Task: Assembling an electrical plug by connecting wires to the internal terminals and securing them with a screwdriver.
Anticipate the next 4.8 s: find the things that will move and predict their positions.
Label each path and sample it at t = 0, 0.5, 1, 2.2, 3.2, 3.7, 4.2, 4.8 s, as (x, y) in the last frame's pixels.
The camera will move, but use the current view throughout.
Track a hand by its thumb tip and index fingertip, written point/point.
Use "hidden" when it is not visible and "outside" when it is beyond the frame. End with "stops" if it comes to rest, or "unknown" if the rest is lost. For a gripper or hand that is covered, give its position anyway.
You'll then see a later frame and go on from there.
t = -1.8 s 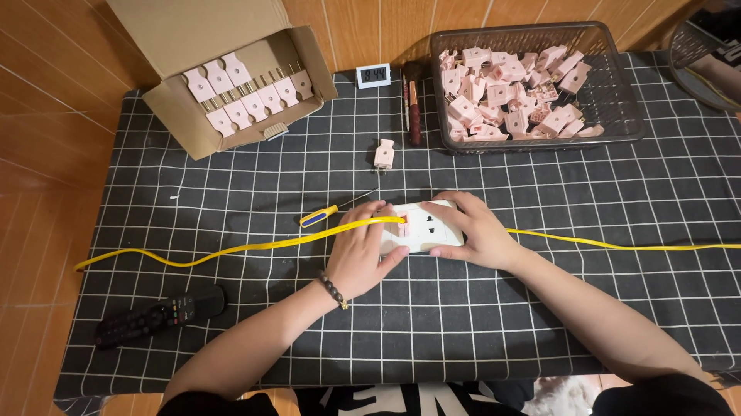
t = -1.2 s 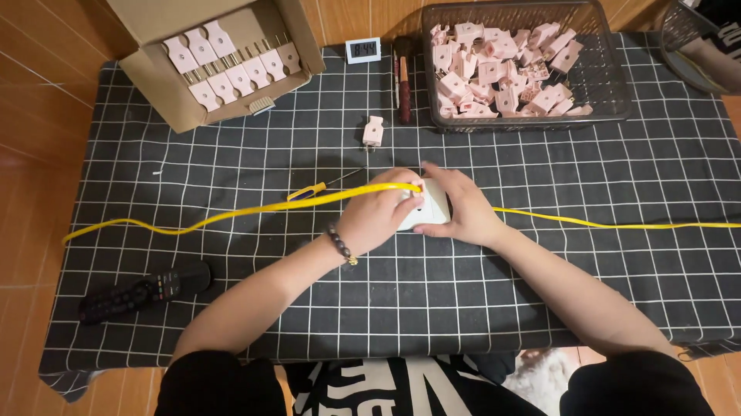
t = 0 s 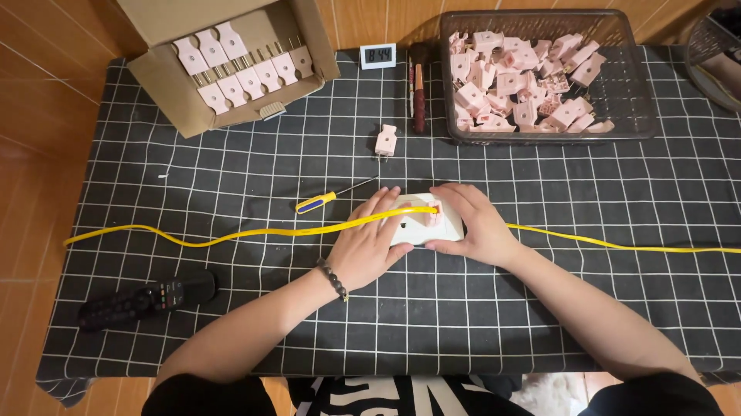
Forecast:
pink two-pin plug: (386, 141) (393, 139) (356, 123) (245, 31) (253, 37) stops
left hand: (411, 246)/(409, 209) (397, 152)/(381, 163) (365, 111)/(357, 104) (244, 55)/(249, 33) (402, 265)/(401, 233) (398, 248)/(398, 217) (395, 250)/(399, 211) (395, 249)/(399, 208)

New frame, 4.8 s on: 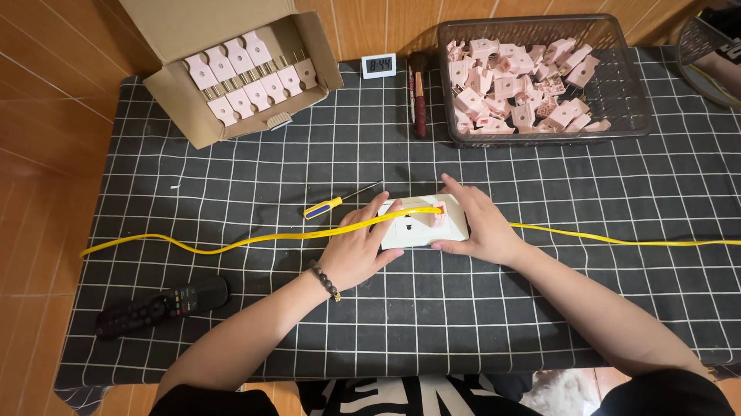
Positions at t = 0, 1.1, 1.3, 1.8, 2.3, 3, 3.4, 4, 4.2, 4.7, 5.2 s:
white power socket box: (421, 224) (422, 226) (422, 225) (421, 224) (421, 225) (422, 226) (421, 225) (421, 225) (425, 224) (456, 225) (543, 189)
pink plug body: (438, 215) (438, 215) (438, 215) (438, 215) (438, 215) (438, 215) (438, 215) (438, 215) (438, 215) (451, 201) (453, 231)
yellow electrical cable: (259, 238) (259, 238) (259, 238) (259, 238) (259, 238) (259, 238) (259, 238) (259, 238) (259, 238) (263, 279) (257, 251)
left hand: (397, 251)/(401, 210) (397, 251)/(403, 213) (397, 251)/(403, 214) (396, 251)/(402, 215) (396, 251)/(402, 216) (396, 251)/(402, 216) (395, 250)/(401, 217) (397, 248)/(404, 215) (421, 262)/(436, 232) (455, 242)/(479, 218) (447, 269)/(450, 214)
right hand: (433, 249)/(440, 182) (432, 248)/(435, 191) (432, 247)/(434, 192) (434, 247)/(434, 193) (433, 247)/(434, 193) (433, 248)/(433, 194) (434, 248)/(436, 192) (432, 247)/(435, 194) (431, 249)/(435, 196) (443, 249)/(454, 196) (501, 237)/(531, 208)

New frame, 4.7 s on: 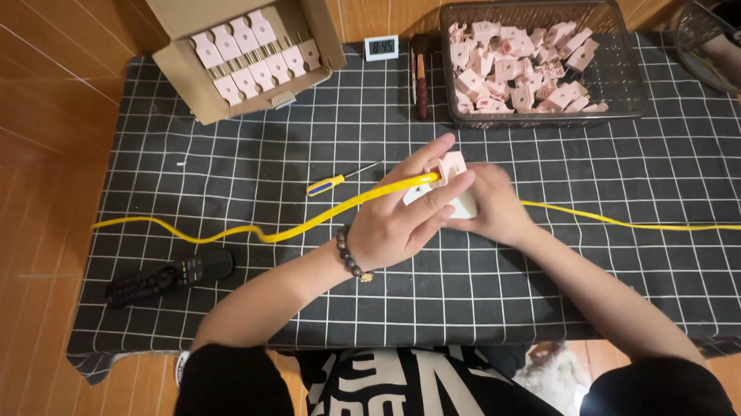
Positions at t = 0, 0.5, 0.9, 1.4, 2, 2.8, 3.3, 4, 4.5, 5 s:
white power socket box: (454, 202) (539, 168) stops
pink plug body: (448, 168) (451, 205) (443, 177) (436, 147) (424, 158) (416, 166) (419, 163) (416, 166) (419, 165) (411, 170)
yellow and blue screwdriver: (337, 180) (337, 180) (337, 180) (339, 178) (367, 180) (369, 180) (373, 183) (370, 186) (366, 181) (363, 185)
yellow electrical cable: (269, 238) (262, 221) (263, 228) (257, 209) (255, 213) (252, 216) stops
left hand: (451, 207)/(474, 181) (445, 243)/(448, 188) (425, 214)/(435, 179) (335, 193)/(340, 171) (372, 189)/(373, 175) (369, 191)/(370, 179) (372, 194)/(380, 186) (371, 193)/(368, 181) (363, 188)/(370, 172) (359, 182)/(360, 176)
right hand: (441, 225)/(453, 174) (497, 211)/(526, 183) (442, 175)/(413, 179) (435, 154)/(425, 146) (420, 166)/(414, 153) (414, 179)/(408, 163) (415, 174)/(407, 167) (412, 178)/(407, 166) (413, 179)/(411, 161) (408, 182)/(407, 161)

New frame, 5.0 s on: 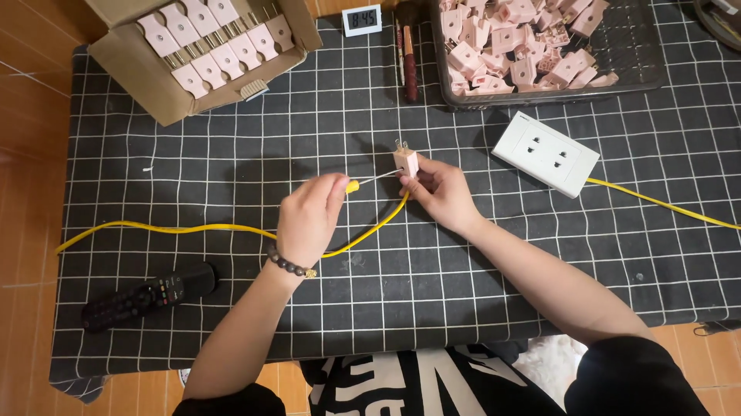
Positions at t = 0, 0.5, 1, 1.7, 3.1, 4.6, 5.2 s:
pink plug body: (405, 162) (413, 158) (415, 156) (414, 156) (426, 163) (422, 150) (422, 147)
pink plug cover half: hidden hidden hidden hidden (401, 169) (380, 167) (380, 167)
yellow and blue screwdriver: (353, 186) (357, 184) (363, 182) (360, 183) (337, 178) (339, 172) (357, 189)
left hand: (348, 184)/(349, 176) (357, 189)/(361, 175) (353, 190)/(363, 180) (354, 187)/(362, 176) (389, 222)/(398, 204) (341, 179)/(342, 159) (358, 198)/(363, 184)
right hand: (402, 176)/(401, 153) (409, 173)/(412, 145) (408, 171)/(410, 145) (417, 163)/(408, 145) (407, 166)/(409, 147) (427, 149)/(422, 143) (422, 156)/(418, 149)

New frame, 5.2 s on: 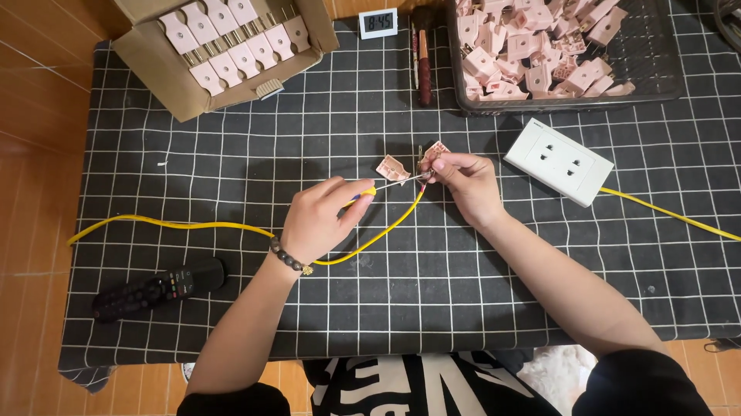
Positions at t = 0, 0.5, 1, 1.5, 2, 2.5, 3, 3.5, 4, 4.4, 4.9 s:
yellow and blue screwdriver: (368, 192) (366, 189) (370, 188) (365, 189) (367, 194) (360, 194) (380, 224) (379, 223) (386, 220) (364, 193) (365, 193)
metal plug pin: (430, 174) (431, 173) (429, 175) (425, 177) (425, 177) (426, 176) (418, 175) (413, 200) stops
metal plug pin: (420, 154) (420, 155) (421, 155) (420, 158) (420, 157) (419, 154) (411, 153) (418, 144) (436, 169) (432, 173) (423, 181)
left hand: (368, 201)/(374, 187) (366, 197)/(371, 176) (364, 196)/(372, 186) (363, 193)/(372, 179) (364, 191)/(365, 189) (372, 205)/(376, 187) (392, 227)/(386, 219) (393, 220)/(389, 212) (392, 226)/(397, 208) (364, 200)/(370, 188) (359, 198)/(367, 191)
right hand: (433, 161)/(429, 154) (432, 163)/(428, 157) (431, 162)/(427, 156) (429, 163)/(427, 159) (428, 164)/(426, 159) (431, 159)/(428, 155) (432, 161)/(430, 161) (417, 177)/(417, 176) (441, 158)/(429, 156) (436, 162)/(431, 154) (427, 172)/(425, 163)

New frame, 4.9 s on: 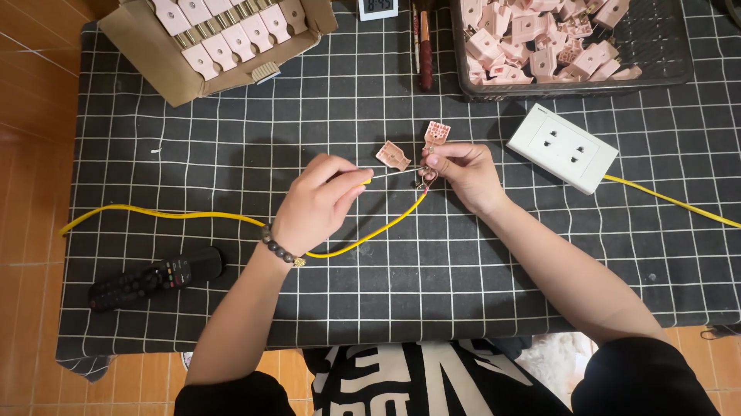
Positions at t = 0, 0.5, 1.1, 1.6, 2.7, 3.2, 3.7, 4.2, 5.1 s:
pink plug body: (437, 134) (437, 134) (437, 134) (437, 134) (437, 134) (437, 134) (437, 134) (434, 147) (403, 192)
yellow and blue screwdriver: (366, 180) (365, 181) (363, 186) (381, 206) (398, 239) (314, 159) (372, 214) (370, 213) (358, 205)
yellow electrical cable: (237, 216) (238, 217) (237, 218) (238, 233) (233, 240) stops
metal plug pin: (425, 168) (425, 168) (425, 169) (416, 185) (416, 167) (414, 163) (405, 199) (404, 196) (386, 187)
left hand: (360, 184)/(368, 178) (363, 179)/(363, 176) (361, 188)/(368, 177) (410, 205)/(409, 201) (408, 230)/(410, 232) (329, 154)/(329, 143) (381, 199)/(392, 195) (385, 200)/(395, 196) (379, 189)/(385, 183)
right hand: (429, 158)/(427, 150) (428, 157)/(426, 149) (428, 156)/(426, 149) (413, 178)/(412, 172) (415, 177)/(413, 172) (415, 168)/(413, 154) (414, 175)/(416, 156) (440, 147)/(442, 138) (405, 188)/(394, 178)

